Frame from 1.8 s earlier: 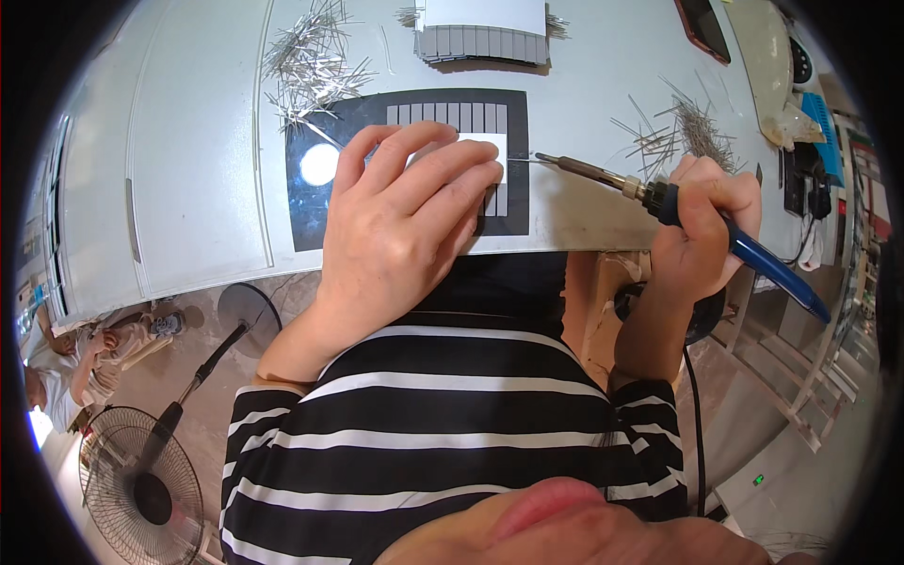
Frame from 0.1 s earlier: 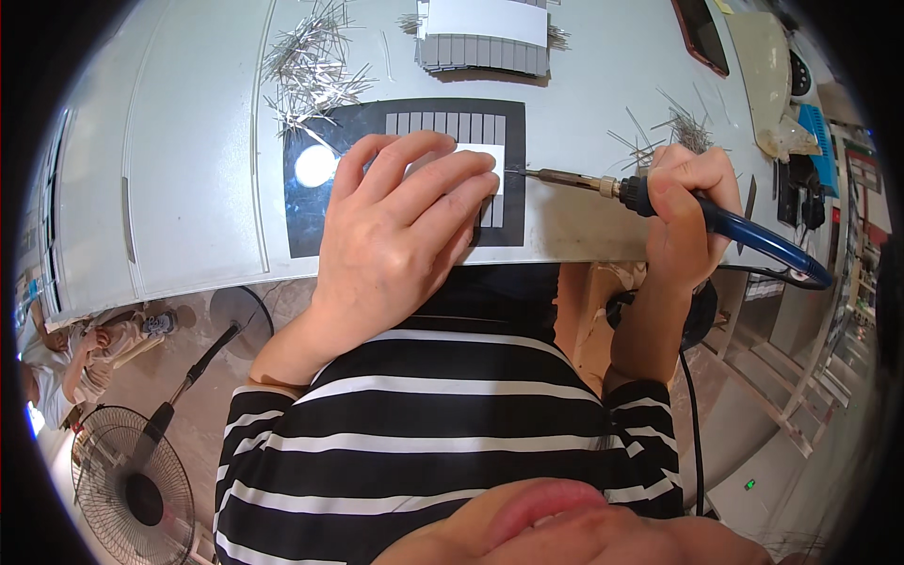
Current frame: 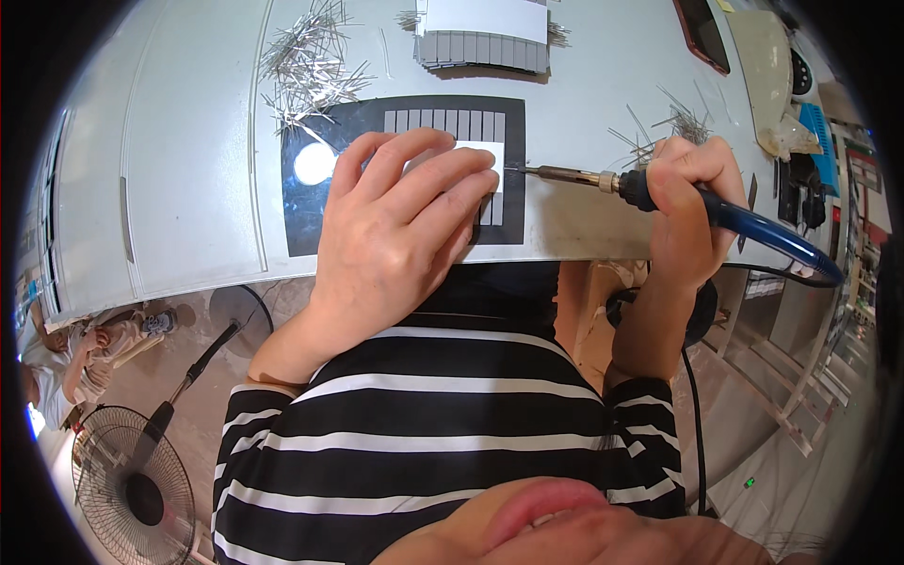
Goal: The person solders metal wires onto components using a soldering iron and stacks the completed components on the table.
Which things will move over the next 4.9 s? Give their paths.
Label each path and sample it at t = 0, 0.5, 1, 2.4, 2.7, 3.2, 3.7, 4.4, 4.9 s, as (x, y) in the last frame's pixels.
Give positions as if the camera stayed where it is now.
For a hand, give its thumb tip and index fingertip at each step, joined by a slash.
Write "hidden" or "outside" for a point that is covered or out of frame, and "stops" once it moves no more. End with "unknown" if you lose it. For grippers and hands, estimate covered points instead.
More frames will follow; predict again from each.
blue soldering iron: (644, 191) (649, 181) (677, 178) (671, 198) (659, 196) (650, 201) (627, 188) (589, 167) (568, 171)
thin silver wire strip: hidden hidden hidden hidden hidden (345, 154) (380, 150) (385, 161) (380, 163)
right hand: (648, 162)/(677, 192) (658, 152)/(681, 185) (692, 158)/(704, 178) (697, 178)/(703, 203) (685, 175)/(694, 200) (676, 176)/(683, 201) (646, 159)/(661, 189) (609, 133)/(624, 166) (589, 139)/(608, 168)

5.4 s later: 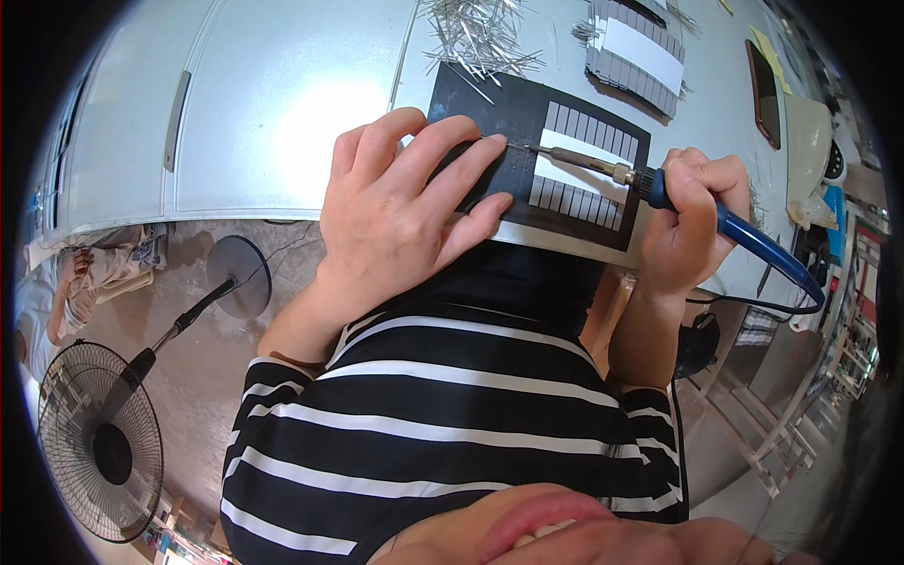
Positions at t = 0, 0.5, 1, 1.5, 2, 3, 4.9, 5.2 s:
blue soldering iron: (661, 188) (657, 180) (673, 176) (671, 178) (660, 186) (656, 183) (690, 181) (675, 170)
thin silver wire strip: (508, 144) (511, 143) (511, 143) (515, 145) (515, 145) (505, 144) (500, 127) (496, 128)
left hand: (493, 198)/(489, 146) (494, 197)/(491, 145) (492, 195)/(491, 143) (495, 195)/(498, 146) (494, 195)/(500, 146) (491, 197)/(503, 133) (509, 149)/(509, 119) (551, 244)/(577, 146)
right hand: (678, 167)/(691, 199) (663, 151)/(684, 184) (690, 151)/(704, 183) (688, 154)/(700, 185) (676, 167)/(690, 194) (662, 154)/(686, 188) (641, 176)/(661, 166) (631, 170)/(647, 156)

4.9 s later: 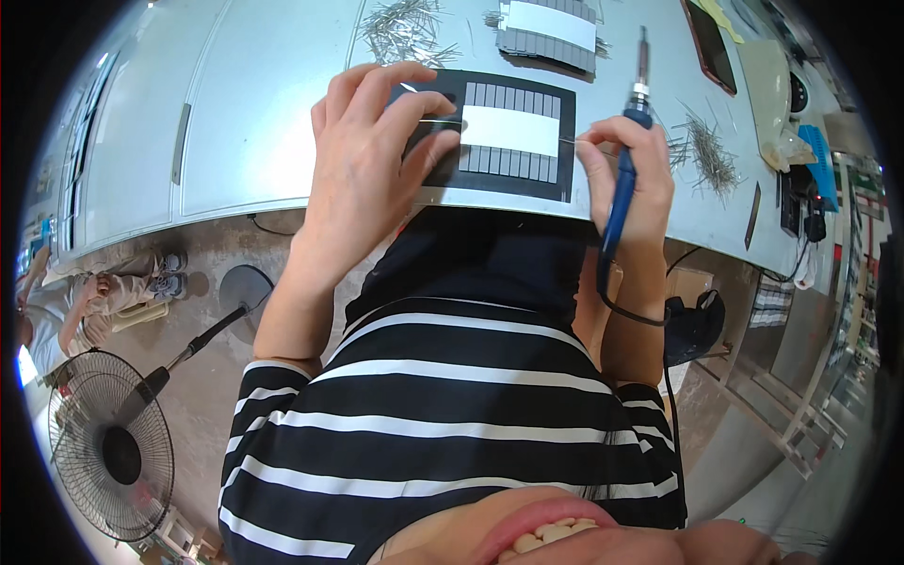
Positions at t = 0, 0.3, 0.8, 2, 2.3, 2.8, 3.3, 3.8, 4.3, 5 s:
blue soldering iron: (633, 134) (617, 129) (668, 142) (680, 186) (679, 187) (677, 183) (673, 183) (675, 173) stops
gray striped panel with white band: (510, 133) (508, 131) (512, 143) outside stops
left hand: (449, 139)/(442, 112) (506, 222)/(508, 124) (489, 214)/(510, 144) outside outside (523, 4)/outside outside (526, 74)/outside (530, 65)/(569, 3) (530, 53)/outside
right hand: (585, 142)/(597, 125) (576, 140)/(583, 120) (603, 133)/(625, 126) (637, 168)/(658, 164) (635, 169)/(654, 165) (633, 167)/(654, 162) (632, 170)/(650, 163) (629, 153)/(653, 148) (626, 157)/(644, 148) (636, 151)/(650, 144)

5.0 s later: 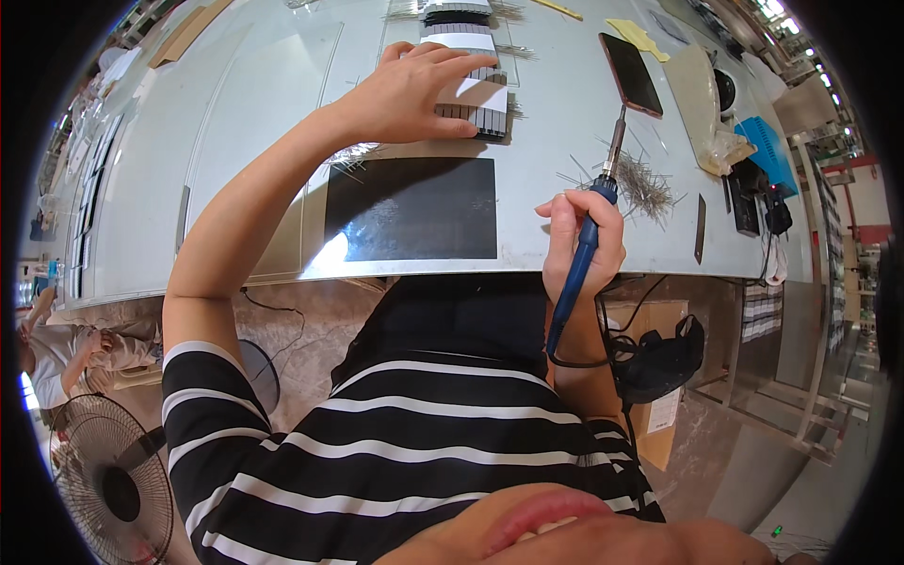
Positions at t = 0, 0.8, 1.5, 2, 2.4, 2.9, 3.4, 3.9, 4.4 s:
blue soldering iron: (597, 206) (662, 197) (601, 181) (598, 187) (621, 178) (621, 173) (633, 172) (629, 178) (629, 177)
gray striped panel with white band: (468, 96) (441, 196) stops
left hand: (467, 129)/(493, 65) (419, 237)/(453, 184) (522, 237)/(549, 210) (535, 235)/(554, 199) (564, 226)/(572, 196) (564, 208)/(571, 193) (563, 208)/(571, 198) (562, 218)/(569, 204) (563, 204)/(559, 199)
right hand: (561, 200)/(571, 189) (605, 194)/(630, 181) (573, 193)/(588, 165) (566, 206)/(587, 169) (585, 188)/(609, 160) (587, 182)/(608, 155) (599, 179)/(618, 151) (588, 186)/(614, 156) (583, 183)/(610, 155)

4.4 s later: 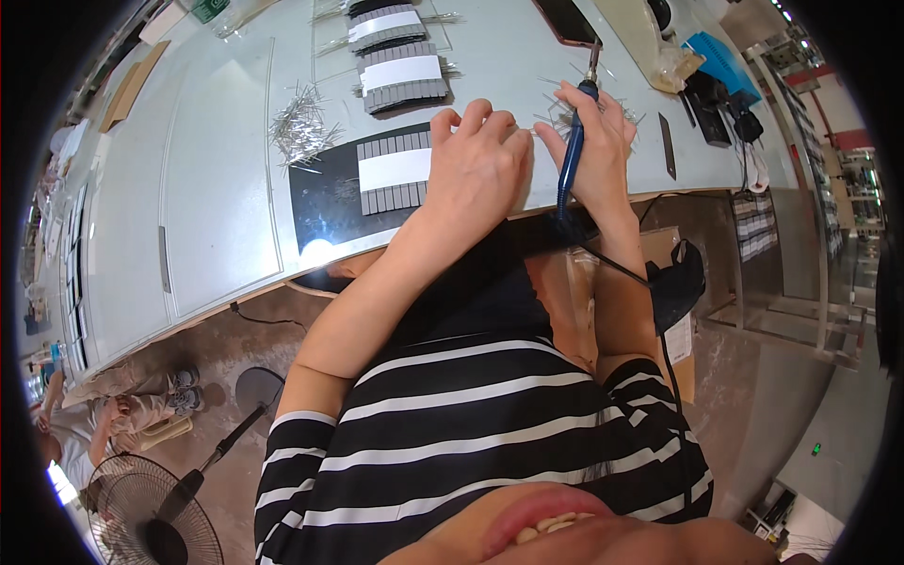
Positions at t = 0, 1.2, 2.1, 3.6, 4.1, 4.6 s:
blue soldering iron: (582, 110) (579, 111) (581, 121) (565, 119) (568, 123) (571, 123)
left hand: (522, 150)/(517, 146) (504, 154)/(510, 145) (503, 156)/(528, 145) (521, 185)/(513, 150) stops
right hand: (539, 126)/(558, 92) (533, 139)/(552, 96) (538, 151)/(557, 104) (527, 143)/(543, 104) (539, 148)/(550, 106) (550, 148)/(550, 108)

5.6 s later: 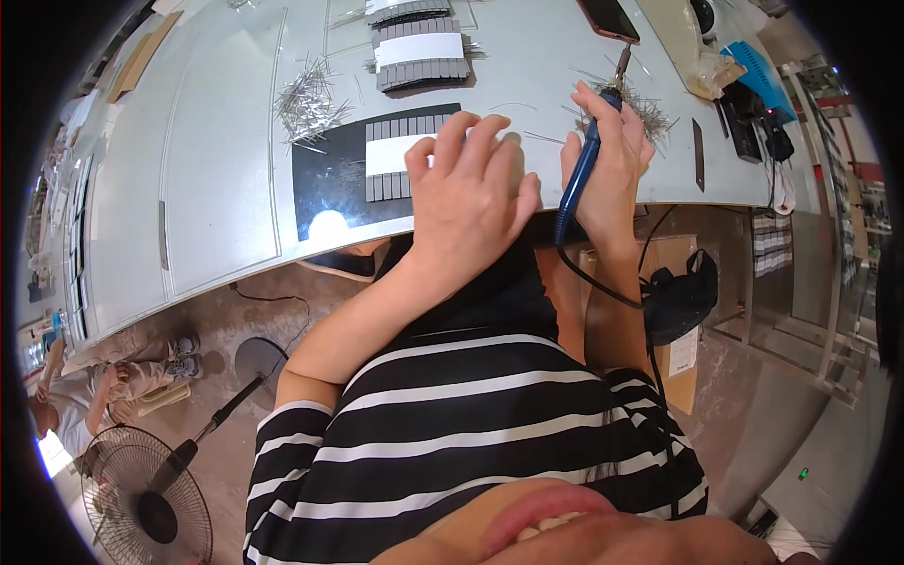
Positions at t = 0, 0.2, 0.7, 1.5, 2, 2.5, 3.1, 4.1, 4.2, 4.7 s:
blue soldering iron: (603, 116) (606, 118) (608, 102) (580, 88) (596, 114) (609, 132) (616, 136) (628, 192) (611, 186) (567, 167)
gray striped panel with white band: (407, 155) (407, 155) (407, 155) (407, 155) (407, 155) (414, 166) (421, 168) (410, 182) stops
thin metal wire: (542, 137) (542, 137) (538, 139) (531, 141) (532, 116) (462, 160) (471, 162) (463, 168) stops
left hand: (524, 180)/(509, 152) (487, 167)/(484, 140) (500, 137)/(498, 116) (508, 147)/(510, 126) (513, 135)/(510, 127) (442, 162)/(427, 161) (465, 239)/(451, 163) (463, 237)/(434, 175) stops
right hand: (574, 138)/(583, 90) (573, 137)/(585, 92) (557, 118)/(581, 79) (543, 111)/(555, 68) (549, 131)/(572, 91) (564, 133)/(589, 104) (555, 145)/(583, 117) (626, 180)/(644, 155) (607, 174)/(635, 162) (570, 144)/(597, 154)

